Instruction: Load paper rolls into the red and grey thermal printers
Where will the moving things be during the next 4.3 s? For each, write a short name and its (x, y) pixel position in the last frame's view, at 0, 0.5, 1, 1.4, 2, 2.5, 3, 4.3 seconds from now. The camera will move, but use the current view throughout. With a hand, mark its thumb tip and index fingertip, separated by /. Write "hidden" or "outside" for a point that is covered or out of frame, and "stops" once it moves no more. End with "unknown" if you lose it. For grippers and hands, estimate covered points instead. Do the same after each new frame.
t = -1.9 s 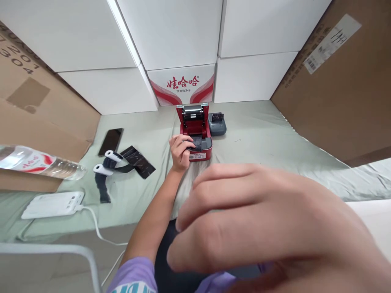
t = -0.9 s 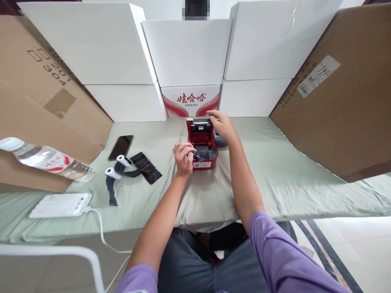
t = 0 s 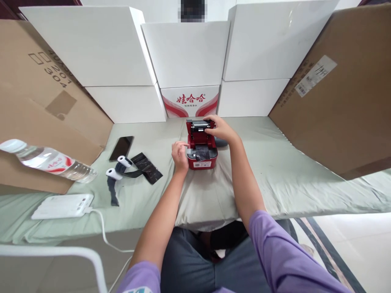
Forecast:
left hand: (181, 146)/(189, 148) (183, 142)/(186, 142) (190, 144)/(187, 138) (189, 144)/(187, 139) (188, 147)/(187, 138) (188, 149)/(187, 138) (188, 148)/(187, 138) (188, 143)/(193, 138)
right hand: (207, 130)/(202, 121) (211, 140)/(209, 136) (212, 144)/(212, 133) (212, 144)/(212, 134) (218, 144)/(218, 146) stops

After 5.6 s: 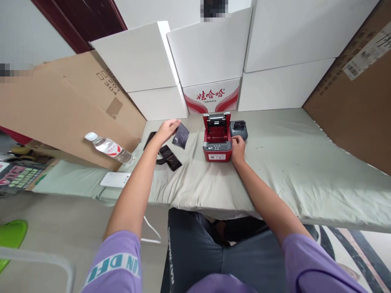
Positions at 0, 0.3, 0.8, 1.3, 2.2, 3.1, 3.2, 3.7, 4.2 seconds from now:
black paper roll with white end: (180, 130) (175, 141) stops
white paper roll with dark tail: (146, 161) (146, 161) (146, 161) (146, 161) (146, 139) (216, 135) (217, 136) (217, 138) (216, 141)
left hand: (181, 120)/(178, 130) (174, 139)/(176, 137) (170, 140)/(175, 137) (150, 145)/(147, 143) (144, 140)/(144, 137) (213, 139)/(209, 133) (214, 140)/(210, 134) (214, 142)/(213, 137) (218, 139)/(217, 139)

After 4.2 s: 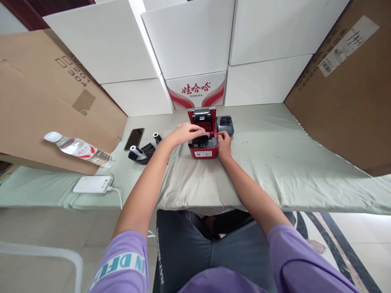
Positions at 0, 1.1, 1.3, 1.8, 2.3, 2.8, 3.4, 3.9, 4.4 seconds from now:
red thermal printer: (203, 140) (203, 141) (202, 141) (202, 140) (203, 141) (202, 141) (201, 140) (193, 126) (192, 130)
left hand: (204, 135)/(203, 135) (195, 146)/(200, 144) (195, 146)/(201, 145) (188, 140)/(192, 133) (189, 140)/(192, 133) (188, 140)/(194, 137) (191, 141)/(190, 134) (191, 138)/(182, 126) (187, 139)/(181, 128)
right hand: (219, 136)/(217, 136) (216, 120)/(213, 114) (216, 125)/(212, 125) (214, 132)/(214, 117) (213, 133)/(213, 117) (213, 133)/(212, 117) (200, 152)/(215, 127) (191, 139)/(204, 118) (216, 134)/(231, 122)

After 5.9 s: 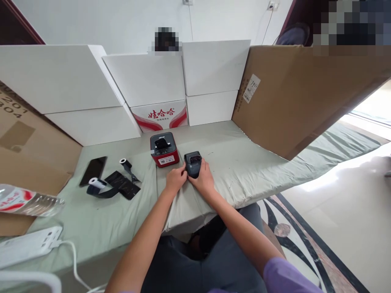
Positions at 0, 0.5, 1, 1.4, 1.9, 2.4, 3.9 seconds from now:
thin black paper roll: hidden hidden hidden (193, 158) (193, 158) (194, 156) (130, 149)
right hand: (189, 176)/(201, 158) (190, 176)/(202, 158) (189, 175)/(202, 158) (197, 148)/(194, 146) (203, 154)/(195, 152) (200, 159)/(195, 159) (125, 154)/(128, 145)

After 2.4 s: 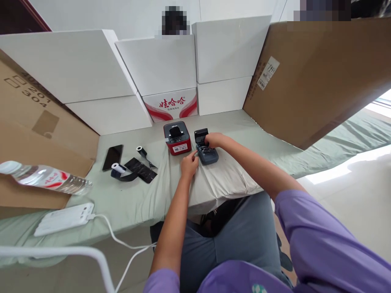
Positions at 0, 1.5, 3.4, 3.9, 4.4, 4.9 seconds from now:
black paper roll with white end: (142, 152) (142, 152) (188, 137) (210, 141) (207, 145) (206, 145)
thin black paper roll: (206, 145) (147, 136) (154, 149) stops
right hand: (212, 148)/(207, 147) (143, 141)/(145, 133) (191, 133)/(193, 134) (211, 135)/(216, 130) (207, 130)/(208, 139) (208, 144)/(203, 138)

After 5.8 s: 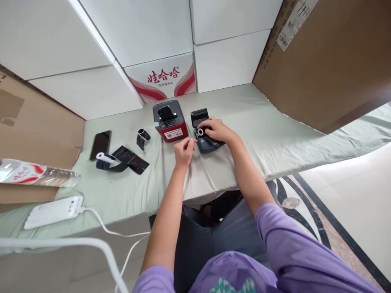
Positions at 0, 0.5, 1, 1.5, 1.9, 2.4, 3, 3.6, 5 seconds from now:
red thermal printer: (170, 121) (170, 121) (170, 121) (170, 121) (170, 121) (170, 121) (170, 121) (171, 120) (179, 136)
small grey thermal printer: (206, 137) (206, 137) (206, 136) (207, 138) (206, 138) (206, 139) (205, 113) stops
left hand: (193, 139)/(198, 144) (194, 139)/(198, 144) (193, 139)/(198, 144) (194, 138)/(198, 144) (194, 140)/(198, 145) (194, 139)/(197, 144) (193, 139)/(196, 144) (165, 127)/(156, 125) (165, 140)/(161, 124)
right hand: (207, 131)/(197, 129) (206, 131)/(196, 128) (201, 114)/(201, 109) (205, 129)/(202, 121) (205, 130)/(200, 122) (208, 149)/(208, 133) (199, 122)/(212, 106) (173, 132)/(180, 108) (194, 124)/(192, 119)

